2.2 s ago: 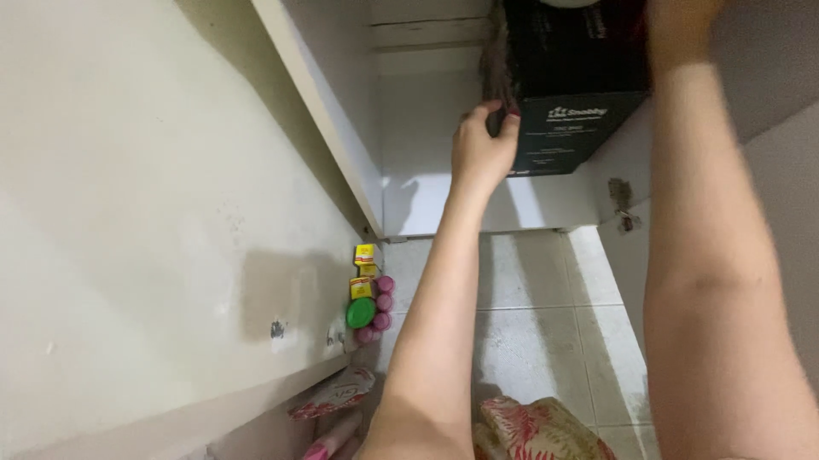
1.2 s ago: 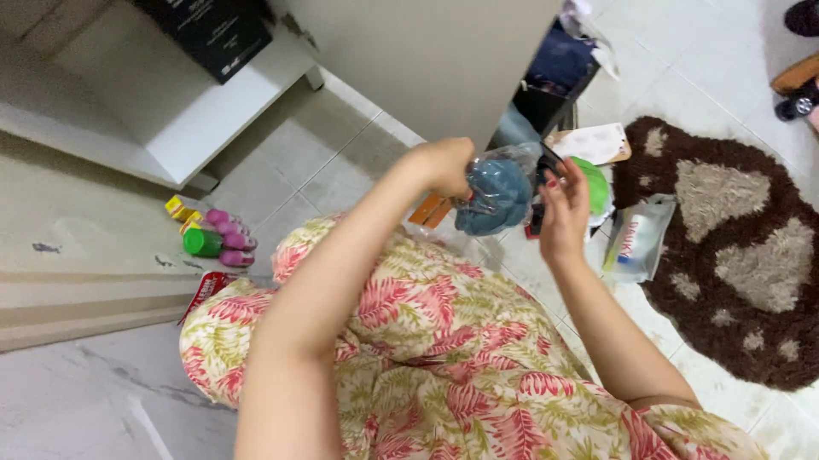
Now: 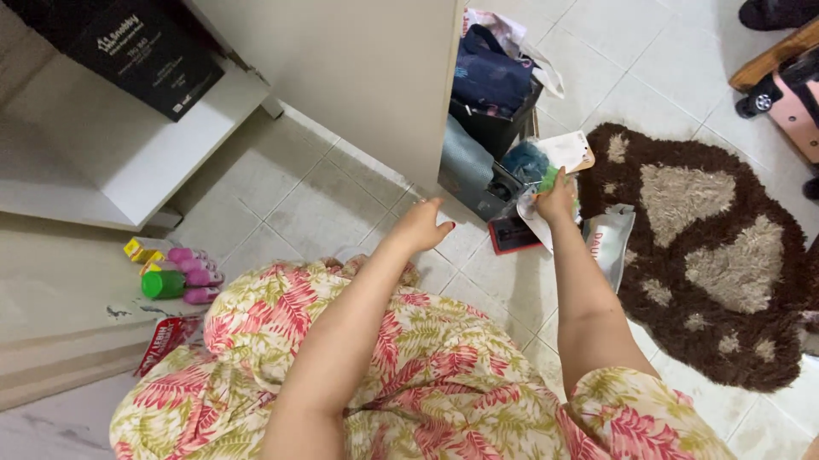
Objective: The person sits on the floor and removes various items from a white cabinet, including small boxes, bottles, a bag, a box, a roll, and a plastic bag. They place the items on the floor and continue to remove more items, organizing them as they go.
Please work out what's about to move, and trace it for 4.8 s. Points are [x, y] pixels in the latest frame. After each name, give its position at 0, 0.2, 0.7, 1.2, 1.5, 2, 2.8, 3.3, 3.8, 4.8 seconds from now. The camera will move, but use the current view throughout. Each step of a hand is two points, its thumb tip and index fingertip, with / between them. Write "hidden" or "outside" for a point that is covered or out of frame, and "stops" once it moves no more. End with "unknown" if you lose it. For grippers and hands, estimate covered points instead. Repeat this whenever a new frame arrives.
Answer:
folded white cloth: hidden hidden hidden hidden hidden outside [0, 162] [22, 141] [52, 144] [116, 185]
left hand: [450, 225]/[438, 198] [429, 224]/[415, 199] [127, 152]/[94, 143] [24, 124]/[3, 125] [14, 123]/[6, 125] [62, 116]/[57, 122] [89, 161]/[84, 168] [117, 198]/[117, 207] [120, 202]/[123, 210] [100, 193]/[165, 190]
right hand: [538, 192]/[566, 163] [515, 187]/[531, 168] [246, 124]/[232, 112] [47, 27]/outside [33, 11]/outside [18, 19]/outside [80, 108]/[66, 103] [94, 159]/[65, 132] [136, 165]/[111, 145] [211, 201]/[188, 183]

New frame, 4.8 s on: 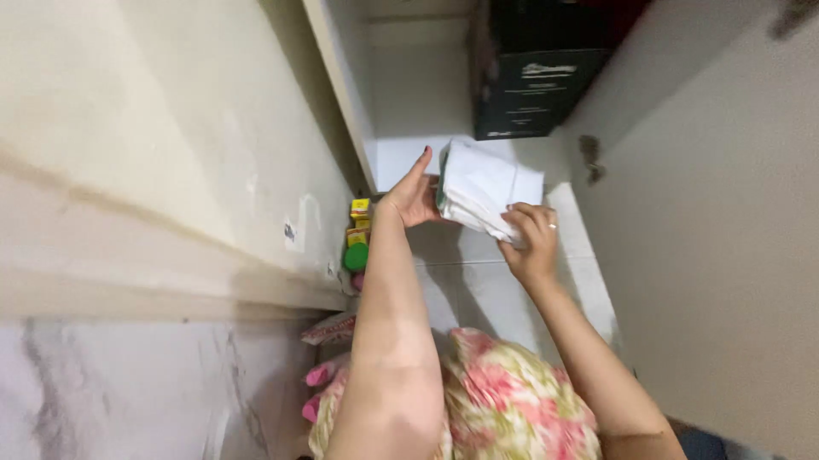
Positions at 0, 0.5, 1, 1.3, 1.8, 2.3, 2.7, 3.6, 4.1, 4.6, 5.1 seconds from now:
folded white cloth: [489, 189] outside outside outside outside outside stops
left hand: [442, 155]/[456, 177] [593, 410]/[578, 332] outside outside outside outside [666, 435]/[676, 386] [489, 206]/[463, 177] [480, 123]/[454, 106] [474, 128]/[456, 117] [475, 133]/[458, 121]
right hand: [498, 240]/[507, 217] outside outside outside outside outside outside [527, 103]/[542, 70] [549, 12]/outside outside [552, 15]/outside

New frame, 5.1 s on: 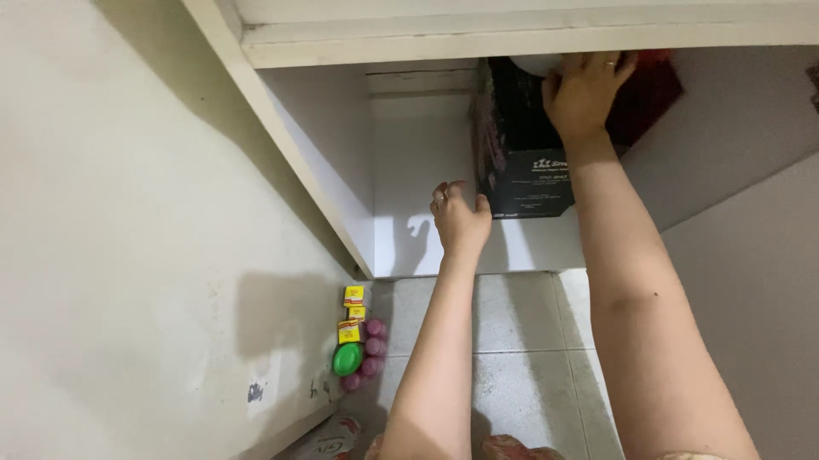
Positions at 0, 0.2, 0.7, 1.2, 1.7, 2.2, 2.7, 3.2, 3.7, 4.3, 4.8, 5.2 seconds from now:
round white container: [535, 64] [535, 64] [535, 65] [536, 66] [536, 67] [600, 184] outside outside outside outside hidden hidden
left hand: [480, 197]/[462, 184] [493, 187]/[472, 165] [515, 55]/[508, 53] [507, 51]/[497, 52] [502, 44]/[493, 46] [529, 185]/[498, 145] outside outside outside outside [488, 286]/[471, 257] [464, 265]/[448, 237]
right hand: [560, 78]/[577, 42] [532, 112]/[547, 86] [571, 64]/[583, 47] [574, 41]/[565, 44] [599, 35]/[583, 39] [658, 229]/[617, 198] outside outside outside outside [584, 348]/[591, 328] [520, 160]/[537, 134]

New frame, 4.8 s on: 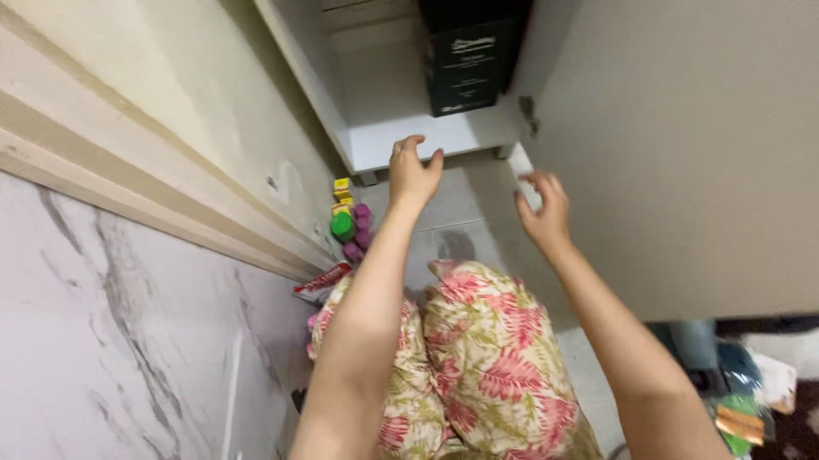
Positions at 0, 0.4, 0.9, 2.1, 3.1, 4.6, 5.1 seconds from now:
black Snobby cardboard box: [467, 51] [467, 51] [493, 50] [445, 119] [442, 119] [460, 240] [456, 239]
left hand: [443, 152]/[428, 136] [427, 150]/[412, 134] [422, 147]/[406, 138] [397, 152]/[358, 152] [410, 143]/[368, 149] [404, 264]/[381, 246] [400, 180]/[379, 170]
right hand: [519, 191]/[522, 177] [462, 83]/[471, 59] [437, 43]/[446, 36] [492, 162]/[494, 156] [528, 114]/[529, 120] [526, 264]/[546, 265] [469, 206]/[474, 192]

